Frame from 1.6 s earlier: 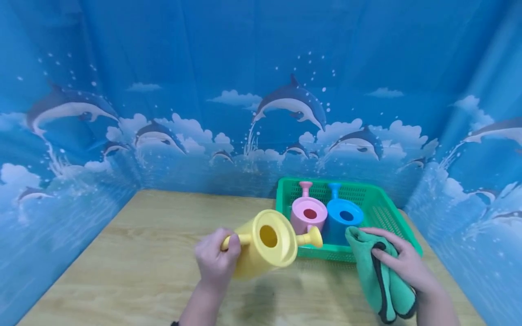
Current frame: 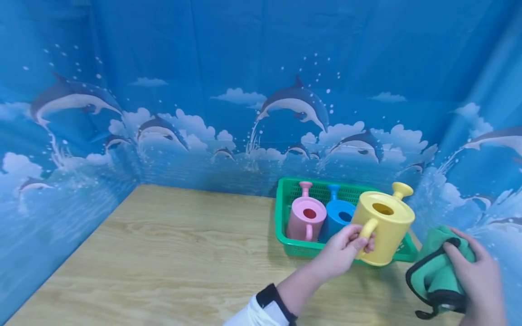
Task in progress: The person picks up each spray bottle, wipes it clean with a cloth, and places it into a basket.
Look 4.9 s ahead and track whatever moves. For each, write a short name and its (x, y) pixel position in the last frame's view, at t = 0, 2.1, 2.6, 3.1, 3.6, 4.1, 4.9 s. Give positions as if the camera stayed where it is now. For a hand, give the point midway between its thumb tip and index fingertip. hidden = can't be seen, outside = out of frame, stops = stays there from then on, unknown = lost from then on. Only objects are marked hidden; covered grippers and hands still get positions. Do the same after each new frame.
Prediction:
yellow watering can: (381, 227) hidden hidden (370, 224) stops
green cloth with black trim: (439, 270) (430, 276) (433, 280) (433, 283) (429, 278) (372, 269) hidden
right hand: (451, 233) (439, 236) (433, 239) (428, 245) (425, 238) (355, 246) unknown

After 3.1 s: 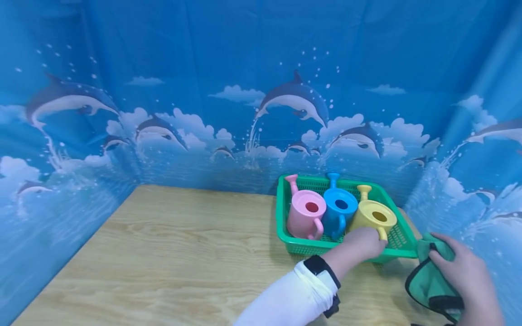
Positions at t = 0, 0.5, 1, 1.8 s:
green cloth with black trim: (436, 279) (432, 274) (375, 267) hidden
left hand: (381, 247) (372, 227) (278, 195) unknown
right hand: (431, 240) (428, 234) (358, 244) unknown

